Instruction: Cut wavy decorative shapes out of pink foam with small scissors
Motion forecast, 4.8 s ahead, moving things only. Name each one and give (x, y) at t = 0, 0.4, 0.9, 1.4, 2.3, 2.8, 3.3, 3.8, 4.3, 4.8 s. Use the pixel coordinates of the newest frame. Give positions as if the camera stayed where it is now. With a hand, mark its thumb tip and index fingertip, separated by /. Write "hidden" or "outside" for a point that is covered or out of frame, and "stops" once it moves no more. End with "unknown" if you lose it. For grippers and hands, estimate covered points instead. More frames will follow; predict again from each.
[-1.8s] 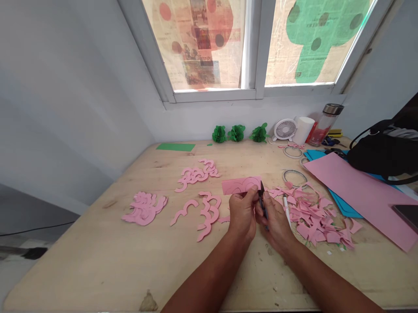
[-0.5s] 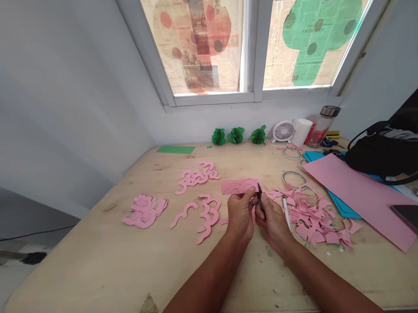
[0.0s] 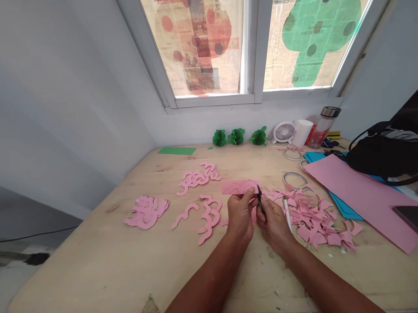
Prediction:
right hand: (263, 195)/(263, 214) (262, 196)/(261, 211) (262, 197)/(255, 208) stops

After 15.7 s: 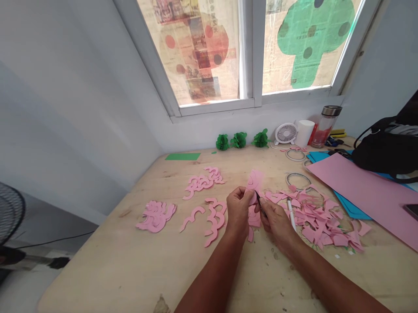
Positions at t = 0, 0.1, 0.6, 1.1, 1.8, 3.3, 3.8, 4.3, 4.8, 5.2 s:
left hand: (256, 191)/(253, 198) (256, 191)/(253, 198) (256, 191)/(252, 197) (256, 191)/(251, 197) (254, 190)/(250, 195) (261, 191)/(254, 198) (263, 194)/(261, 201) (264, 194)/(263, 202) (265, 196)/(261, 209) (263, 194)/(260, 209)
right hand: (261, 199)/(258, 212) (261, 199)/(258, 213) (261, 198)/(259, 212) (261, 198)/(257, 212) (260, 199)/(258, 212) (265, 197)/(267, 213) stops

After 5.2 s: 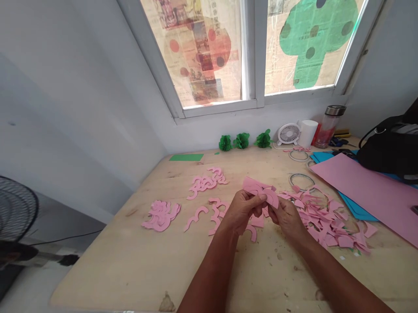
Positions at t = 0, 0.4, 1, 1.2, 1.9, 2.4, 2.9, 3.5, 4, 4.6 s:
left hand: (266, 194)/(263, 208) (263, 192)/(263, 200) (262, 194)/(261, 200) (262, 193)/(262, 201) (261, 192)/(262, 202) (261, 193)/(261, 201) (261, 191)/(261, 198) stops
right hand: (269, 197)/(268, 211) (267, 197)/(274, 213) (267, 197)/(266, 211) (266, 198)/(272, 214) (265, 197)/(274, 218) (265, 198)/(272, 217) (265, 198)/(265, 210) stops

